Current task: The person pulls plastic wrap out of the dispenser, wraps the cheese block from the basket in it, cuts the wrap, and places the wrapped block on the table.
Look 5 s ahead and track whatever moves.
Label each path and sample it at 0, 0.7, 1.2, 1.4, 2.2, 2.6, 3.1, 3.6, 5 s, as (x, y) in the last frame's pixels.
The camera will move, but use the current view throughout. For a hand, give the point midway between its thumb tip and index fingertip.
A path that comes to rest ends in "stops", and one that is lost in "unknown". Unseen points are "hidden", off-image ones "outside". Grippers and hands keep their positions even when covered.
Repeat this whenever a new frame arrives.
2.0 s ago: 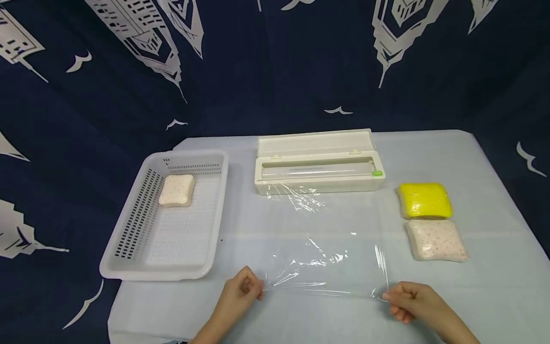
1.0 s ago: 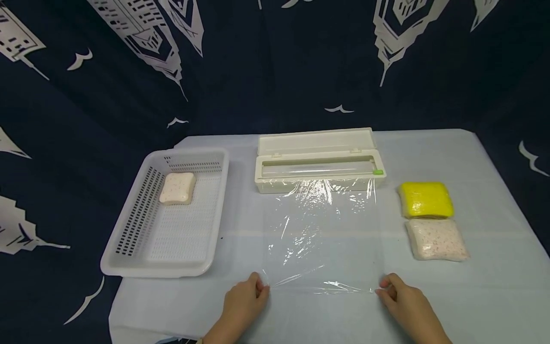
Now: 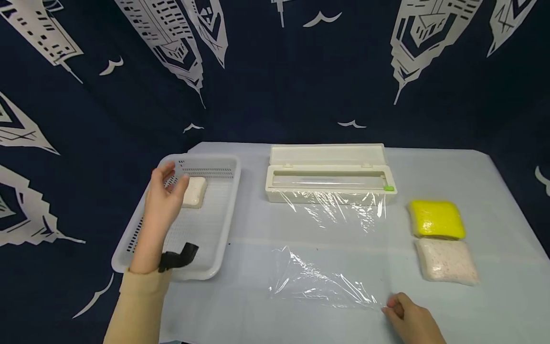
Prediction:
white speckled cheese block: (192, 192) (191, 192) (191, 192) (192, 191) (202, 173) (255, 197) (312, 238) (321, 244) (326, 252)
left hand: (187, 172) (190, 184) (195, 198) (194, 197) (203, 181) (253, 203) (309, 239) (318, 244) (298, 286)
right hand: (392, 309) (393, 310) (393, 310) (393, 311) (393, 304) (392, 301) (390, 299) stops

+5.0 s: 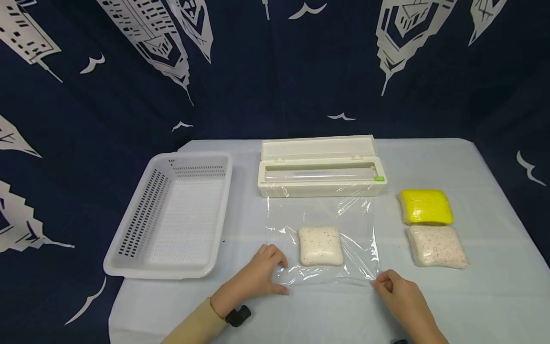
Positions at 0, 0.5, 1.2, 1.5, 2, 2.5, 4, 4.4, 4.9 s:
white speckled cheese block: (321, 246) (321, 246) (321, 246) (321, 246) (321, 246) (321, 246) (320, 239) (323, 223) (318, 207)
clear plastic wrap sheet: (323, 242) (323, 241) (322, 237) (322, 235) (321, 235) (322, 236) (321, 232) (323, 220) (318, 205)
left hand: (294, 279) (286, 288) (282, 268) (280, 251) (281, 247) (271, 245) (305, 251) (310, 225) (306, 201)
right hand: (382, 282) (371, 288) (380, 274) (375, 257) (369, 252) (377, 251) (348, 251) (349, 225) (342, 201)

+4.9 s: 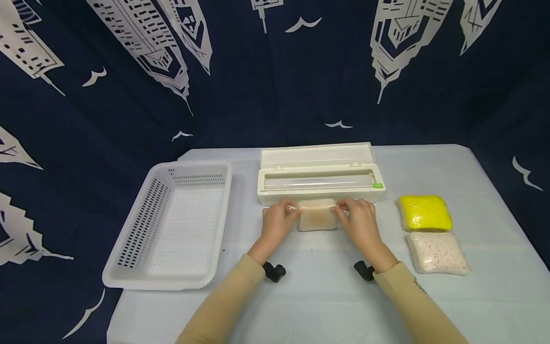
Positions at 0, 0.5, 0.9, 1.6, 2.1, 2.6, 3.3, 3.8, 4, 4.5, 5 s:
green slide cutter: (378, 185) (378, 185) (378, 185) (378, 185) (378, 185) (380, 186) (335, 188) (267, 191) (263, 190) hidden hidden
left hand: (305, 208) (304, 202) (295, 196) (346, 180) (378, 184) (384, 187) (338, 189) (272, 191) (266, 191) (282, 192) (285, 195)
right hand: (341, 207) (338, 201) (352, 196) (371, 180) (371, 186) (375, 186) (371, 186) (370, 186) (370, 186) (369, 187) (375, 195)

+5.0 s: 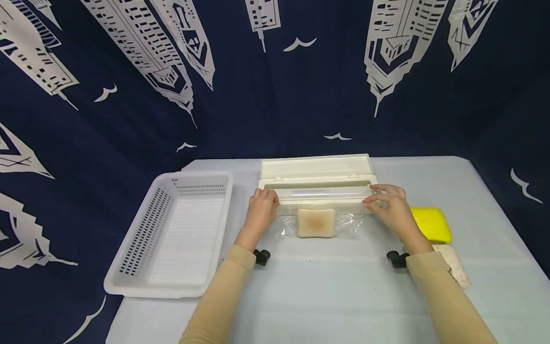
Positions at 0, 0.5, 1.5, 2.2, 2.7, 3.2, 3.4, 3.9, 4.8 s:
white speckled cheese block: (316, 223) (316, 223) (316, 223) (315, 222) (314, 222) (316, 226) (319, 231) (326, 258) (326, 266)
clear plastic wrap sheet: (317, 221) (317, 220) (316, 219) (313, 221) (310, 222) (314, 227) (317, 232) (324, 259) (324, 267)
left hand: (284, 204) (284, 207) (291, 204) (310, 218) (321, 240) (312, 233) (311, 232) (316, 253) (317, 237)
right hand: (372, 205) (373, 207) (363, 204) (328, 209) (320, 211) (333, 221) (339, 228) (345, 259) (341, 243)

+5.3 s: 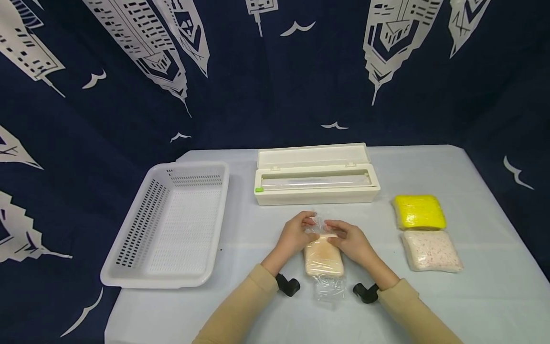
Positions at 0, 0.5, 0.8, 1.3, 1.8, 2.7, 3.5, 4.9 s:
left hand: (323, 225) (323, 232) (324, 237) (324, 252) (323, 260) (330, 294) (326, 272) (329, 261)
right hand: (334, 230) (333, 232) (333, 239) (331, 252) (334, 261) (344, 289) (336, 266) (347, 262)

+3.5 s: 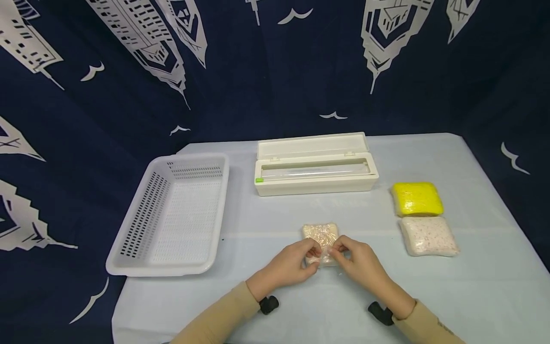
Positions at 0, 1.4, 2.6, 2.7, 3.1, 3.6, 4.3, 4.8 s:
white speckled cheese block: (321, 245) (323, 243) (323, 234) (324, 233) (324, 232) (322, 240) stops
clear plastic wrap sheet: (322, 247) (324, 245) (326, 236) (326, 236) (325, 237) (323, 242) stops
left hand: (326, 259) (328, 249) (324, 236) (324, 235) (325, 233) (324, 249) (330, 258) (323, 253)
right hand: (336, 253) (346, 250) (348, 256) (349, 259) (342, 262) (342, 255) (338, 241) (332, 236)

